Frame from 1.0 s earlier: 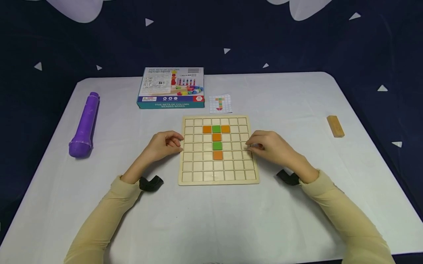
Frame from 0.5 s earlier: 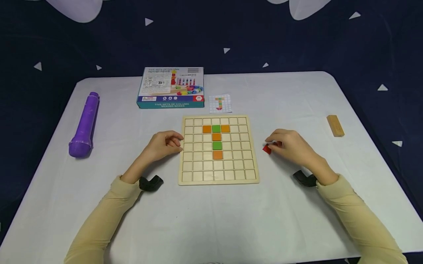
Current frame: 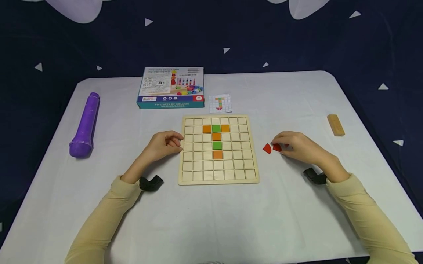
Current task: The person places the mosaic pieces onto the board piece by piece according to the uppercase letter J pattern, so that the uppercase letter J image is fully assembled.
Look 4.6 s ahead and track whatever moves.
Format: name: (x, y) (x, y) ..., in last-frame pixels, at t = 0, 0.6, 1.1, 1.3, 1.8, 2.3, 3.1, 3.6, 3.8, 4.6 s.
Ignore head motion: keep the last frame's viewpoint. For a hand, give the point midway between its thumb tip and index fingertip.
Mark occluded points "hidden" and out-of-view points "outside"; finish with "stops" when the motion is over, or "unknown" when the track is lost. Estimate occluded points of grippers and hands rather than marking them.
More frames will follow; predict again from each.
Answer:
red quarter-circle mosaic piece: (277, 147) (278, 148) (271, 148) (262, 151) (241, 156) (228, 161) (217, 163) stops
right hand: (277, 148) (277, 151) (269, 152) (261, 155) (240, 160) (228, 164) (217, 167) (217, 166) (220, 163) (262, 148)

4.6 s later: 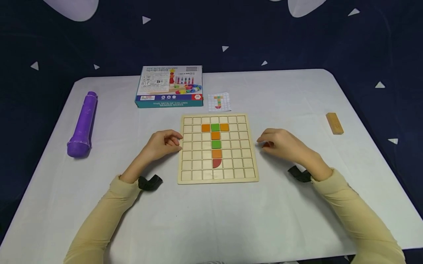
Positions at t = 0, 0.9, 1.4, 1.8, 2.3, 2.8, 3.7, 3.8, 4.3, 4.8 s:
red quarter-circle mosaic piece: hidden (266, 146) (265, 149) (265, 148) (259, 147) (236, 151) (207, 162) stops
right hand: (261, 147) (267, 149) (267, 150) (266, 151) (259, 149) (237, 153) (208, 163) stops

